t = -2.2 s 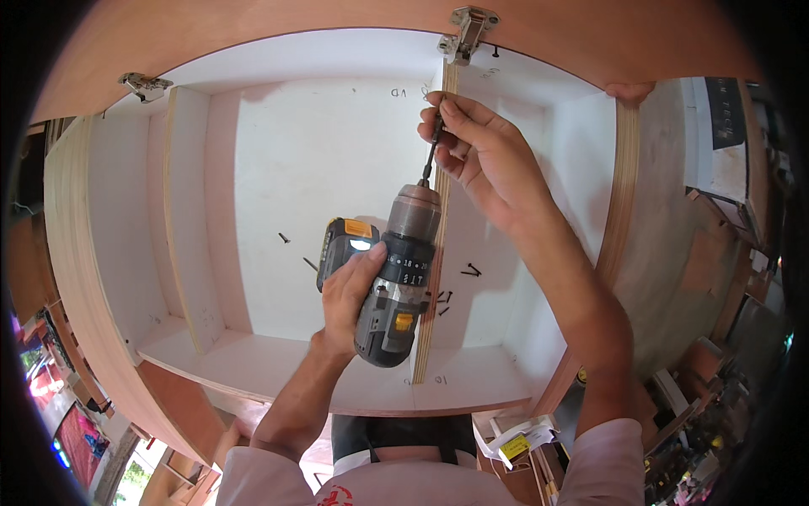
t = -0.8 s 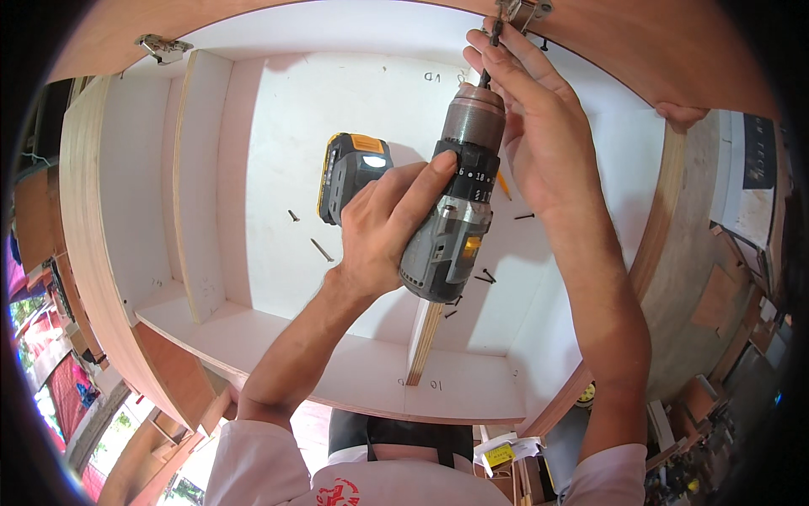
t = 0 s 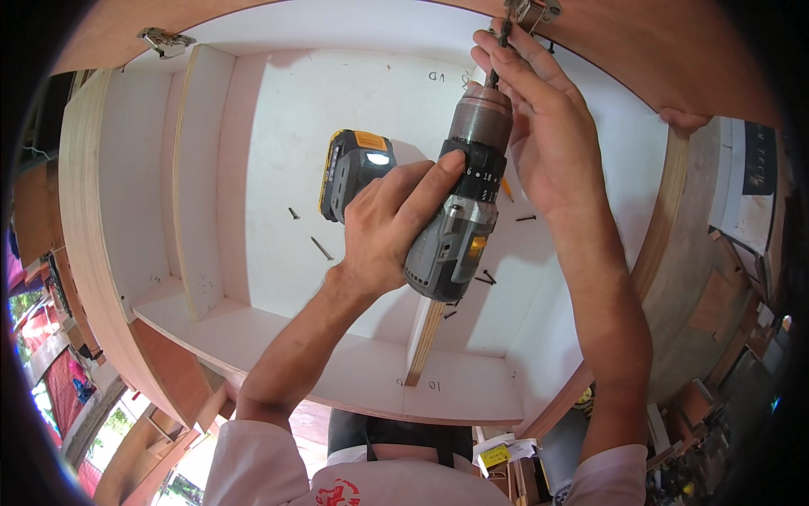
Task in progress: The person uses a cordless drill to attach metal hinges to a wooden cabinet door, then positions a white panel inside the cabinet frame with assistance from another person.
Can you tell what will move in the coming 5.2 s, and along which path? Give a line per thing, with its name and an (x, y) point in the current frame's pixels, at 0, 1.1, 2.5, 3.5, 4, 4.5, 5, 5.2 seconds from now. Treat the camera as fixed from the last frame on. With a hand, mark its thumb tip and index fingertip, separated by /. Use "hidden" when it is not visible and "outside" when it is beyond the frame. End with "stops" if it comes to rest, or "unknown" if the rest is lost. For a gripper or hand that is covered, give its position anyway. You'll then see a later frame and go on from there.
gray and yellow cordless drill: (453, 209) (451, 204) (458, 184) (451, 176) (465, 217) (486, 200) (491, 203) (492, 203)
left hand: (451, 215)/(458, 150) (449, 204)/(467, 147) (461, 189)/(467, 128) (452, 192)/(412, 130) (434, 223)/(437, 201) (456, 197)/(460, 179) stops
right hand: (508, 46)/(494, 28) (482, 72)/(464, 87) (434, 93)/(462, 101) (435, 87)/(458, 84) (461, 133)/(478, 129) (494, 115)/(503, 112) stops

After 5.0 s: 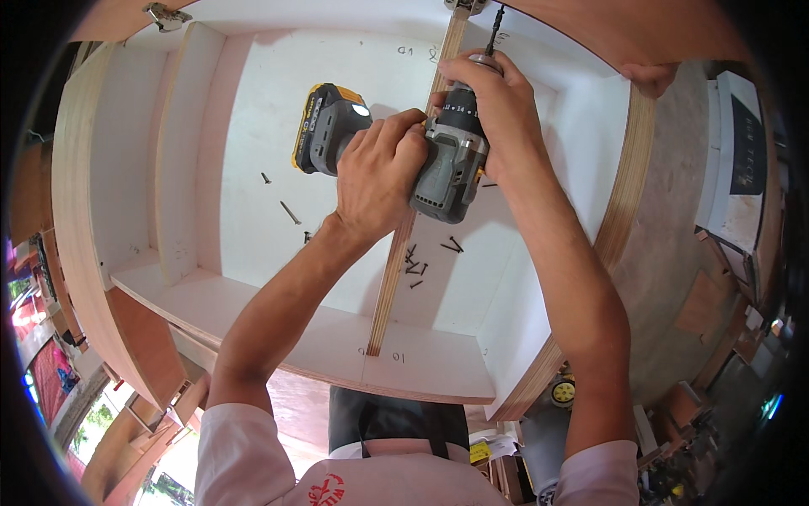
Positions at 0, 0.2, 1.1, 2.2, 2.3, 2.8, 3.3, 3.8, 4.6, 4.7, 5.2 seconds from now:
gray and yellow cordless drill: (447, 154) (449, 154) (448, 161) (232, 194) (183, 194) (125, 162) (130, 137) stops
left hand: (419, 155)/(420, 135) (419, 156)/(421, 137) (420, 167)/(419, 147) (262, 215)/(231, 201) (198, 201)/(195, 184) (107, 169)/(137, 140) (118, 142)/(142, 117) stops
right hand: (447, 67)/(459, 69) (448, 68)/(460, 70) (476, 31)/(467, 48) (496, 155)/(512, 154) (498, 143)/(514, 136) (145, 60)/(165, 57) (132, 62)/(147, 51) (135, 50)/(147, 45) (144, 35)/(152, 39) stops

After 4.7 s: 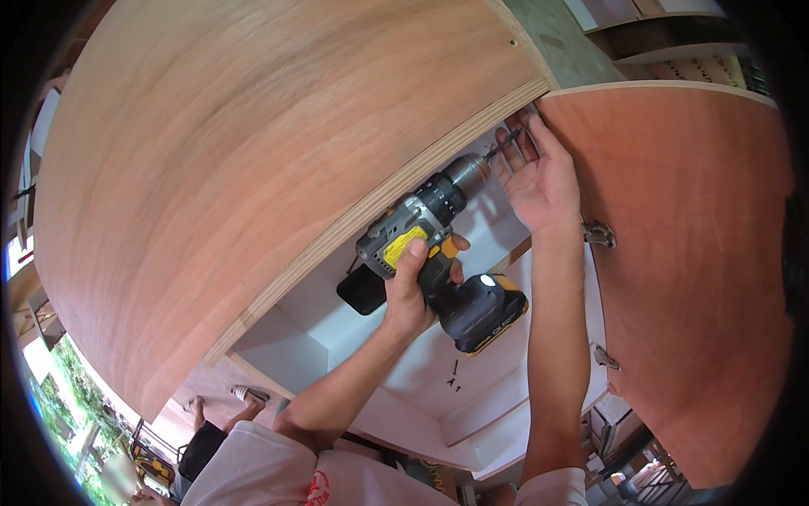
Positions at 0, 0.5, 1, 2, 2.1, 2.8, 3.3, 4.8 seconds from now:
gray and yellow cordless drill: (425, 240) (431, 240) (430, 240) (433, 245) (433, 244) (419, 257) (172, 390) (106, 293)
black screw: (526, 126) (527, 124) (530, 117) (529, 122) (529, 122) (520, 112) hidden (171, 121)
left hand: (415, 238)/(447, 229) (425, 236)/(448, 220) (423, 240)/(450, 222) (430, 242)/(455, 225) (431, 242)/(455, 226) (409, 263)/(444, 243) (189, 487)/(186, 372) (657, 502)/(702, 467)
right hand: (537, 119)/(518, 114) (537, 121)/(519, 112) (538, 118)/(518, 109) (542, 123)/(515, 108) (542, 124)/(515, 108) (521, 123)/(507, 120) (396, 184)/(400, 169) (476, 469)/(479, 464)

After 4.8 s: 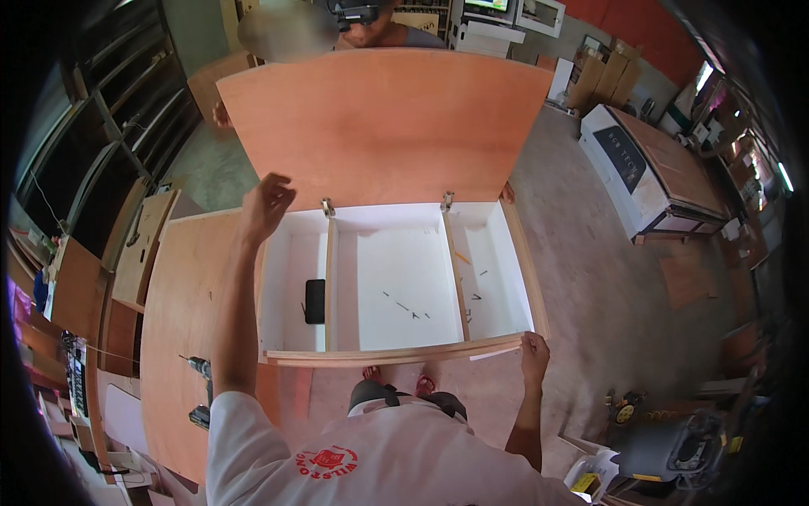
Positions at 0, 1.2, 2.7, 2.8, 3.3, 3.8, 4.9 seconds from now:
white-faced plywood door panel: (386, 129) (403, 239) (391, 287) (392, 287) (394, 294) (387, 292) (399, 297)
left hand: (292, 193)/(286, 181) (288, 248)/(295, 258) (339, 364)/(331, 363) (339, 365)/(331, 363) (306, 365)/(301, 366) (257, 363)/(267, 365) (270, 368)/(278, 374)
right hand: (524, 337)/(525, 334) (519, 283)/(498, 276) (468, 346)/(456, 354) (468, 347)/(455, 354) (482, 346)/(475, 348) (536, 337)/(527, 340) (556, 342)/(548, 345)

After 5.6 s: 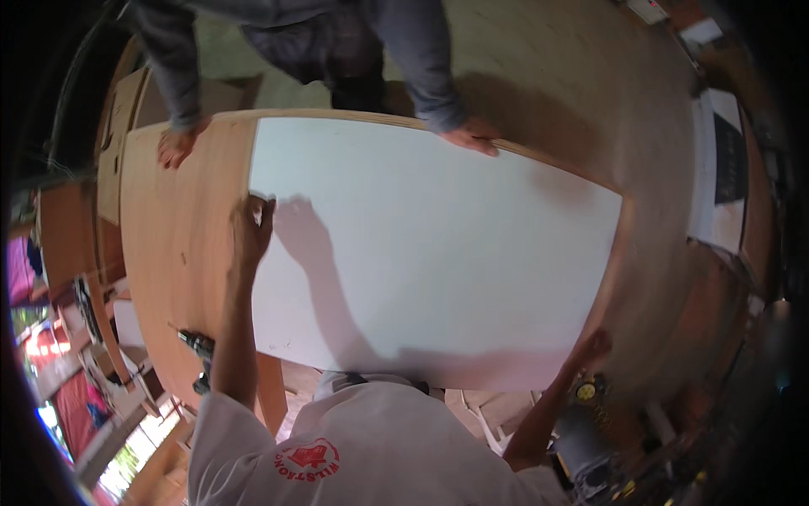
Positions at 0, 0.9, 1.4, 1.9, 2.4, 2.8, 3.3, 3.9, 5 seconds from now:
white-faced plywood door panel: (430, 247) (457, 238) (443, 252) (441, 248) (410, 234) (411, 240) (403, 254) (451, 257) (440, 256)
left hand: (269, 202)/(261, 212) (297, 106)/(292, 118) (306, 101)/(299, 111) (306, 115)/(299, 109) (310, 86)/(306, 92) (316, 79)/(307, 76) (287, 230)/(256, 211) (270, 317)/(241, 312) (286, 319)/(298, 318)
right hand: (598, 331)/(603, 334) (599, 167)/(597, 183) (576, 145)/(578, 141) (538, 134)/(547, 145) (558, 133)/(562, 145) (560, 130)/(566, 147) (571, 120)/(579, 119) (536, 335)/(561, 332) (511, 361)/(497, 347)

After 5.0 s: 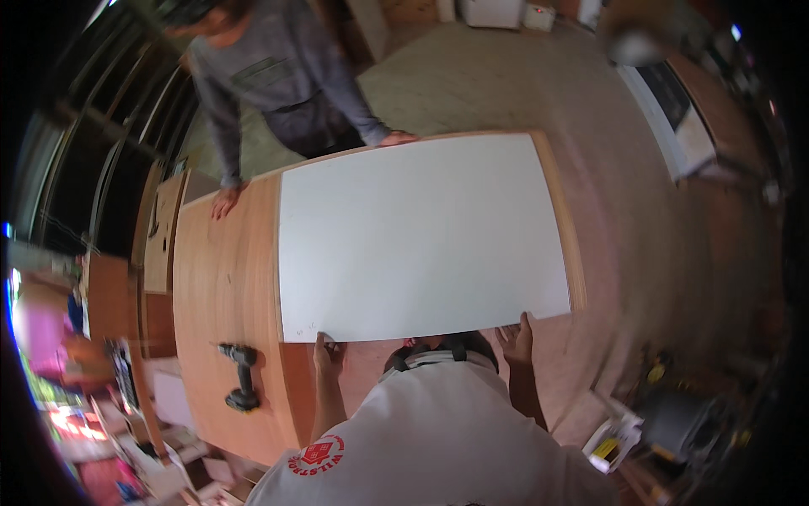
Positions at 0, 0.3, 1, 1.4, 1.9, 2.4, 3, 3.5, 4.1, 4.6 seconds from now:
white-faced plywood door panel: (423, 238) (409, 237) (402, 246) (397, 243) (371, 248) (335, 212) (355, 203) (399, 228) (313, 188) (322, 91)
left hand: (316, 333)/(327, 332) (331, 326)/(342, 327) (336, 317)/(349, 323) (329, 326)/(347, 327) (285, 323)/(299, 325) (223, 255)/(242, 261) (228, 299)/(242, 301) (269, 328)/(281, 340) (208, 241)/(228, 253) (204, 86)/(216, 103)
right hand: (525, 311)/(512, 313) (522, 303)/(510, 307) (528, 289)/(519, 295) (522, 301)/(510, 309) (539, 291)/(528, 293) (570, 207)/(554, 223) (579, 256)/(565, 259) (538, 304)/(527, 316) (579, 186)/(560, 202) (532, 3)/(534, 21)

